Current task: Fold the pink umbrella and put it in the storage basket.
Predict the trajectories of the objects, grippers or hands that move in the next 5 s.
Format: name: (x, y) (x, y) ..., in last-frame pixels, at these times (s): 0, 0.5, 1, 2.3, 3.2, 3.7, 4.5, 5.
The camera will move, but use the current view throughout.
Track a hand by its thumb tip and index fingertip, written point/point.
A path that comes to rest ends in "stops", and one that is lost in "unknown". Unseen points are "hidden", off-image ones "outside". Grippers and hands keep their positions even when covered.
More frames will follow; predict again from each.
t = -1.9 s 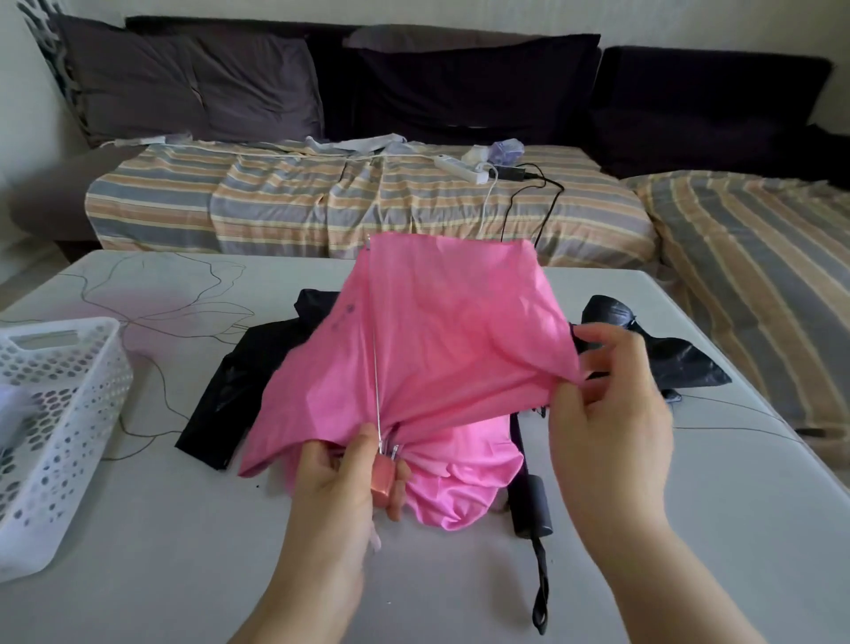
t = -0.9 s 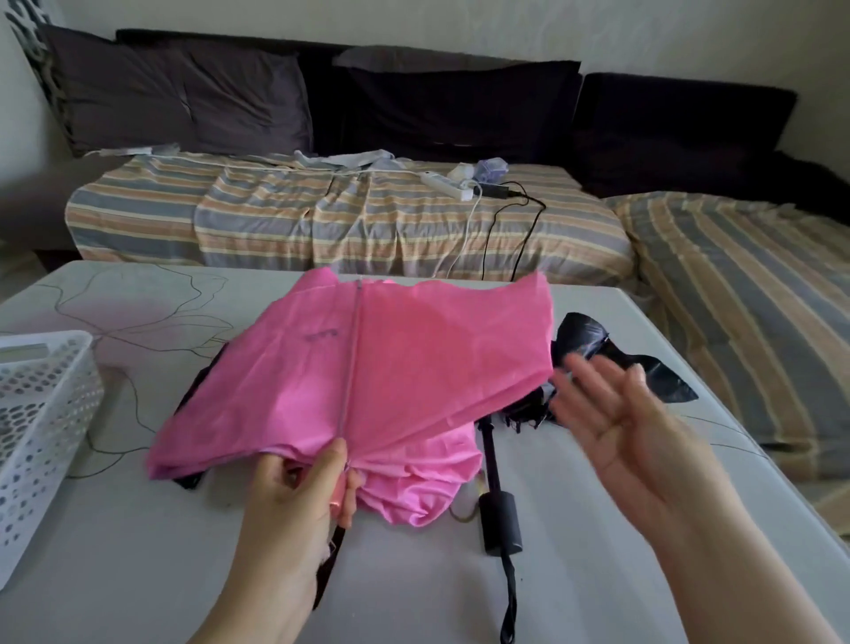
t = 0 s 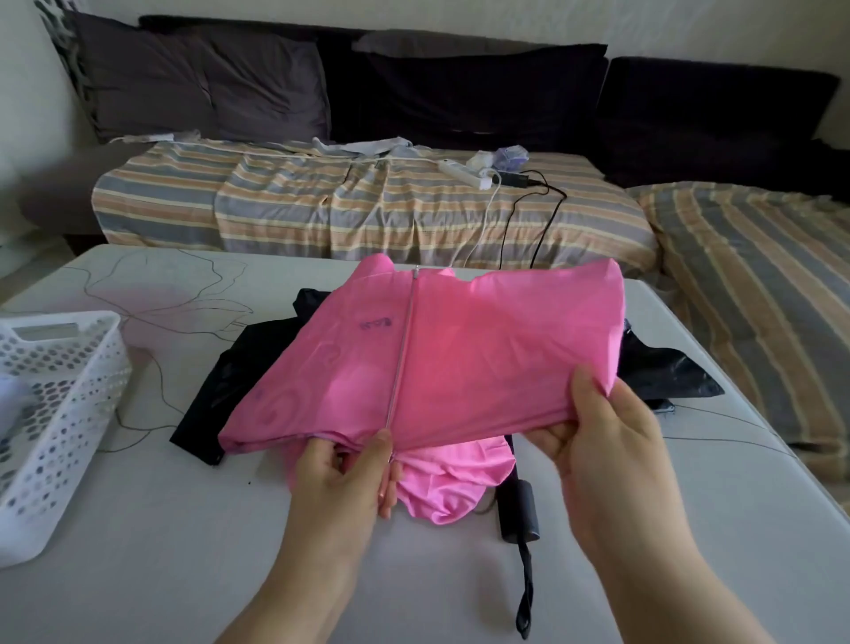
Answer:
pink folding umbrella: (418, 372) (416, 373) (407, 372) (401, 362) (382, 352) (379, 354) (375, 346) (371, 343)
left hand: (384, 435)/(376, 459) (381, 434)/(379, 456) (375, 436)/(371, 450) (364, 452)/(354, 461) (356, 428)/(340, 444) (354, 425)/(334, 446) (344, 431)/(328, 445) (336, 425)/(325, 443)
right hand: (576, 364)/(539, 371) (590, 352)/(566, 374) (581, 411)/(561, 417) (444, 231)/(462, 225) (435, 224)/(430, 222) (423, 217)/(434, 231) (424, 222)/(418, 223) (444, 204)/(442, 213)

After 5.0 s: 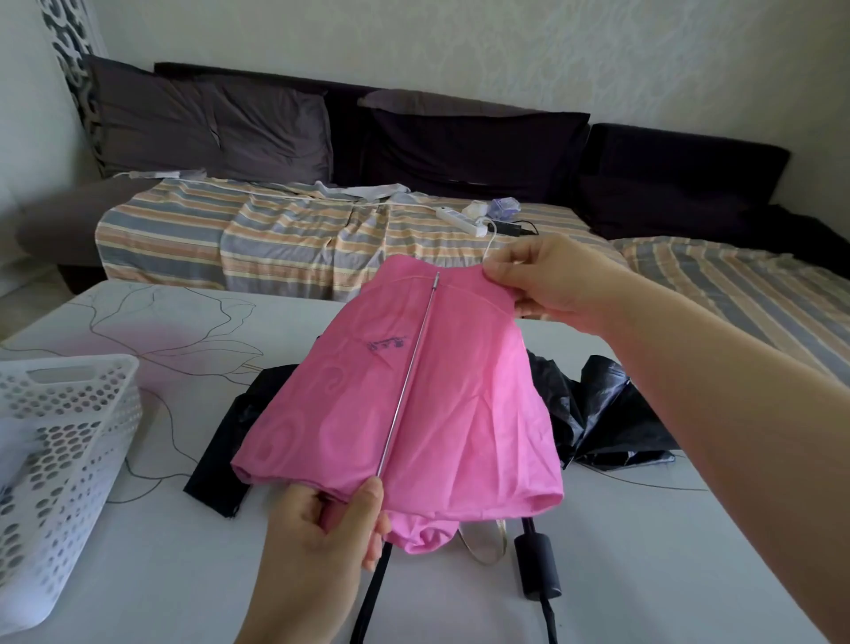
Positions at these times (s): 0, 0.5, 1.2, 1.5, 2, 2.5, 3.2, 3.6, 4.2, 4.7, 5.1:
pink folding umbrella: (412, 402) (404, 403) (398, 412) (393, 412) (384, 414) (357, 399) (415, 413) (446, 427) (433, 432) (466, 456) (477, 465)
left hand: (381, 484)/(371, 503) (355, 473)/(350, 500) (344, 467)/(334, 498) (343, 467)/(335, 503) (344, 460)/(326, 492) (318, 446)/(319, 480) (378, 474)/(377, 505) (444, 517)/(445, 558) (455, 502)/(444, 523) (481, 569)/(440, 571) (478, 563)/(449, 577)
right hand: (475, 272)/(475, 280) (478, 339)/(476, 350) (515, 442)/(492, 438) (511, 454)/(482, 449) (510, 473)/(480, 472) (515, 409)/(515, 432) (496, 416)/(425, 448) (471, 420)/(375, 379) (440, 476)/(409, 412) (542, 371)/(537, 380) (556, 377)/(560, 385)

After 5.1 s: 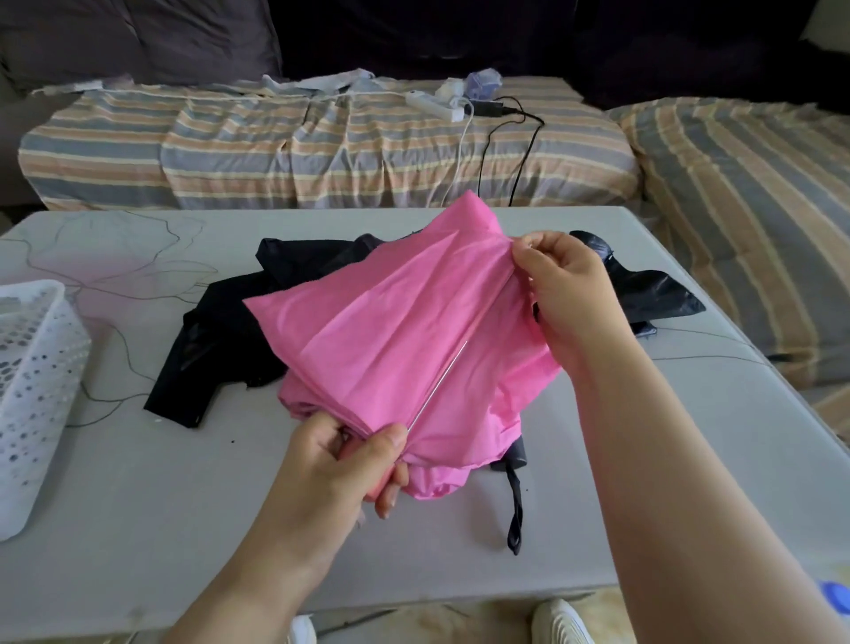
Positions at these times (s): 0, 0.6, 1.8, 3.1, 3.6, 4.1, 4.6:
pink folding umbrella: (418, 345) (360, 319) (311, 281) (340, 277) (374, 276) (373, 282) (357, 292)
left hand: (406, 437)/(389, 456) (375, 384)/(350, 420) (311, 341)/(319, 371) (342, 341)/(353, 380) (346, 350)/(359, 392) (327, 361)/(332, 396) (323, 365)/(324, 399)
right hand: (513, 246)/(516, 252) (405, 338)/(446, 380) (475, 319)/(508, 267) (519, 257)/(469, 261) (549, 278)/(533, 243) (592, 269)/(589, 253) (554, 363)/(574, 343)

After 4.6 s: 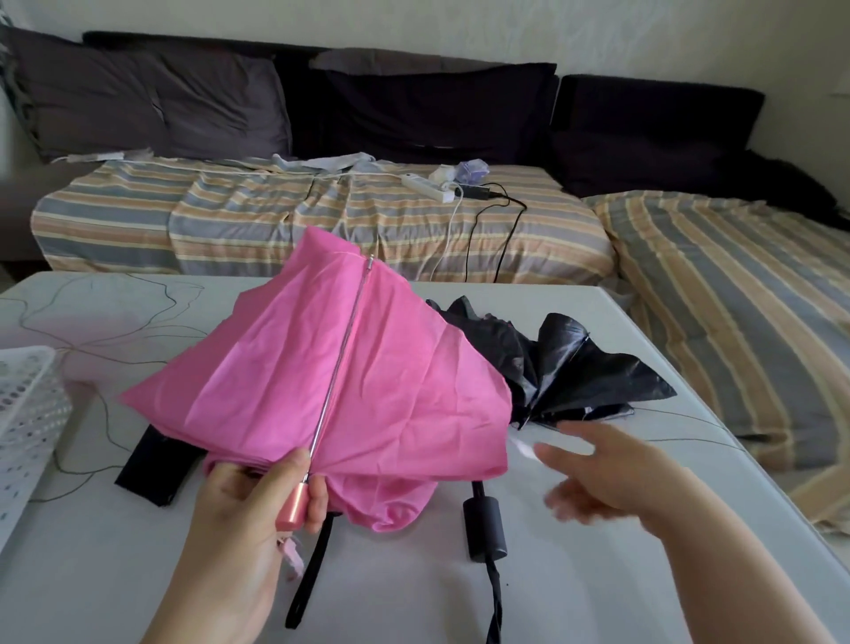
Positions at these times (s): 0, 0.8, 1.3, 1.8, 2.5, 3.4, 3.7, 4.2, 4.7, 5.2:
pink folding umbrella: (343, 378) (386, 416) (377, 411) (373, 414) (361, 401) (323, 367) (331, 370) (347, 363) (349, 387) (361, 416)
left hand: (305, 450)/(302, 488) (340, 523)/(324, 528) (314, 505)/(306, 522) (316, 512)/(303, 525) (297, 465)/(283, 492) (303, 432)/(313, 458) (307, 435)/(312, 462) (373, 459)/(373, 514) (378, 492)/(378, 528) (397, 504)/(381, 546)
right hand: (532, 448)/(552, 425) (495, 323)/(489, 358) (502, 338)/(514, 319) (469, 380)/(456, 387) (478, 465)/(463, 441) (482, 382)/(449, 372) (515, 364)/(471, 350) (445, 335)/(355, 386) (324, 394)/(280, 418) (407, 372)/(419, 316)

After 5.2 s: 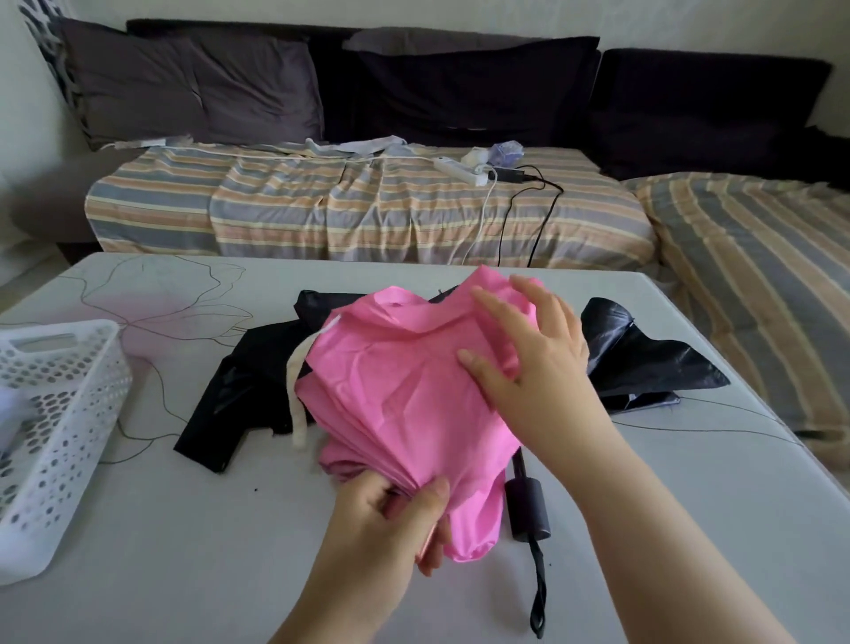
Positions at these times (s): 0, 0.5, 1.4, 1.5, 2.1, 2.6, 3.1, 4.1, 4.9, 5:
pink folding umbrella: (414, 392) (414, 397) (409, 401) (412, 410) (394, 425) (408, 446) (392, 421) (376, 338) (383, 320) (389, 326)
left hand: (452, 479)/(438, 517) (419, 491)/(412, 533) (371, 485)/(350, 526) (382, 493)/(355, 538) (367, 481)/(348, 525) (373, 503)/(346, 540) (351, 451)/(351, 481) (330, 376)/(334, 401) (355, 379)/(363, 413) (358, 378)/(369, 407)
right hand: (458, 350)/(470, 295) (355, 305)/(350, 291) (357, 289)/(356, 302) (347, 275)/(344, 288) (310, 303)/(284, 283) (279, 326)/(319, 327) (303, 266)/(308, 210) (514, 408)/(525, 382) (574, 391)/(564, 321) (578, 393)/(581, 303)

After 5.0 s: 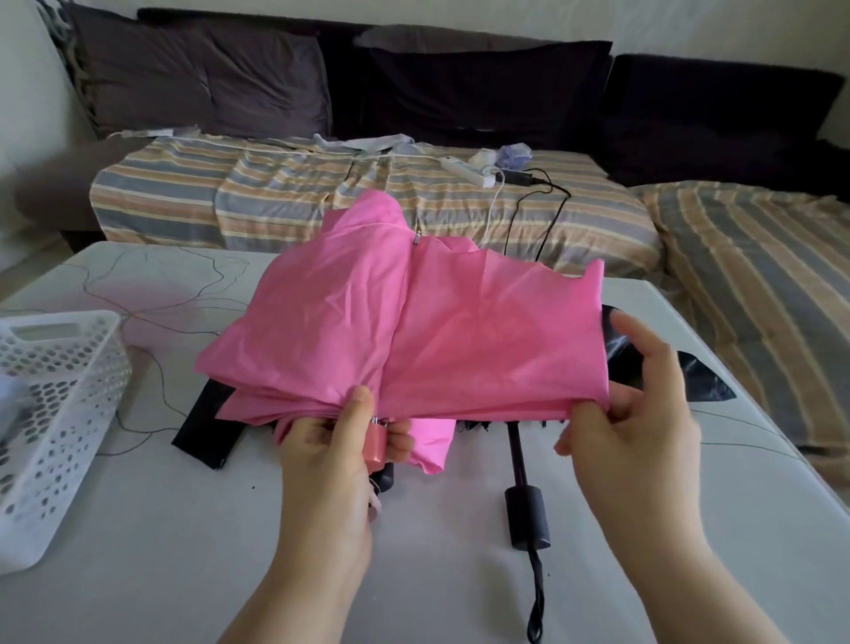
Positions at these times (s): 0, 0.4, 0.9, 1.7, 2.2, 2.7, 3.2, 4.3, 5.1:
pink folding umbrella: (396, 329) (397, 341) (393, 339) (409, 368) (398, 362) (438, 363) (470, 333) (464, 327) (422, 323)
left hand: (362, 381)/(373, 412) (375, 395)/(379, 424) (389, 395)/(397, 431) (406, 423)/(413, 465) (399, 427)/(411, 463) (461, 462)/(447, 458) (474, 460)/(482, 501) (441, 437)/(452, 466) (401, 420)/(420, 447)
right hand: (586, 405)/(593, 314) (477, 402)/(468, 366) (490, 394)/(473, 388) (447, 428)/(437, 429) (433, 385)/(450, 436) (428, 406)/(432, 425) (457, 371)/(458, 376) (449, 427)/(479, 417) (457, 409)/(440, 409)

